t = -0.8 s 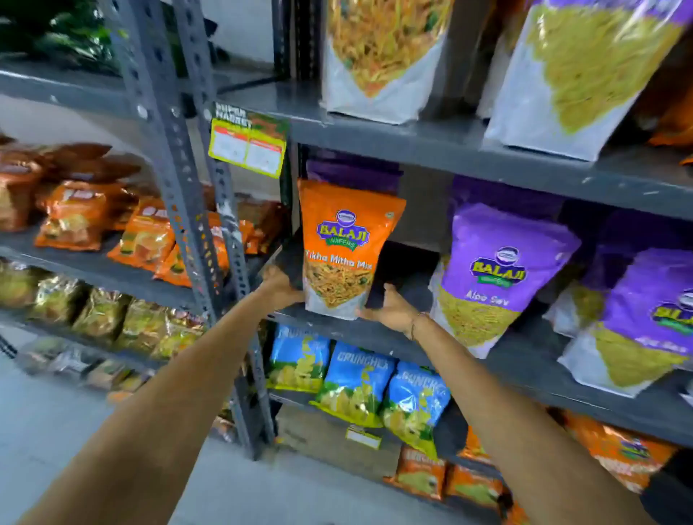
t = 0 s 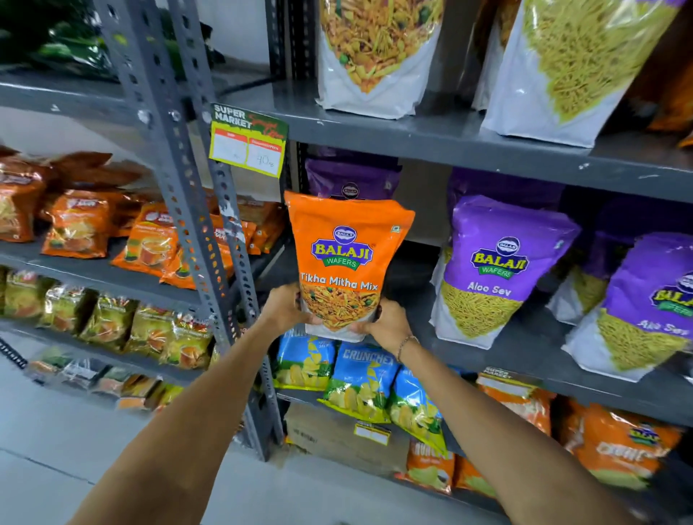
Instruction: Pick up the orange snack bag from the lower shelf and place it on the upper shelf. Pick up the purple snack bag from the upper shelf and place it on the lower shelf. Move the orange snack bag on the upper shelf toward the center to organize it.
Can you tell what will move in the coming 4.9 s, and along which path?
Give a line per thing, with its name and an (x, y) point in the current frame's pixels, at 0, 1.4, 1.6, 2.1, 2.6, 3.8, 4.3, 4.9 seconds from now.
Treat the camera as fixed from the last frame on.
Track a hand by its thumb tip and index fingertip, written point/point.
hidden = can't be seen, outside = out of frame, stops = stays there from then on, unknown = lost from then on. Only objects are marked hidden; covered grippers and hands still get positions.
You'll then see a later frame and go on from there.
orange Tikha Mitha Mix snack bag: (342, 265) outside outside outside stops
purple Aloo Sev snack bag: (574, 54) (574, 54) (574, 54) outside outside (353, 243) (344, 241) (371, 239)
left hand: (324, 325)/(313, 298) (659, 125)/(657, 82) (583, 73)/(590, 57) (577, 91)/(523, 77) (526, 113)/(495, 80) (332, 298)/(319, 269) (325, 296)/(311, 266) (385, 283)/(382, 288)
right hand: (346, 329)/(360, 310) outside outside (637, 71)/(681, 44) (583, 119)/(611, 79) (346, 303)/(364, 278) (338, 298)/(354, 271) (403, 306)/(402, 300)

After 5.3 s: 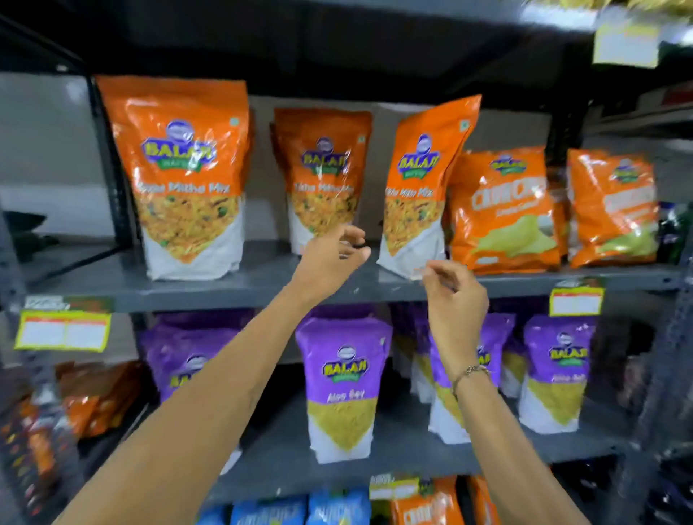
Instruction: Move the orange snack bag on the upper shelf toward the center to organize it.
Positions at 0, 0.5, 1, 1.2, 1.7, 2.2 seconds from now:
orange Tikha Mitha Mix snack bag: (420, 186) (417, 191) (352, 192) (327, 191) stops
left hand: (368, 250)/(366, 239) (393, 237)/(388, 238) (343, 249)/(320, 237) (319, 247)/(299, 236) (319, 246)/(289, 241) (317, 248)/(291, 246)
right hand: (427, 271)/(428, 265) (408, 245)/(437, 233) (375, 251)/(378, 233) (351, 250)/(354, 233) (350, 248)/(350, 230) (348, 251)/(348, 236)

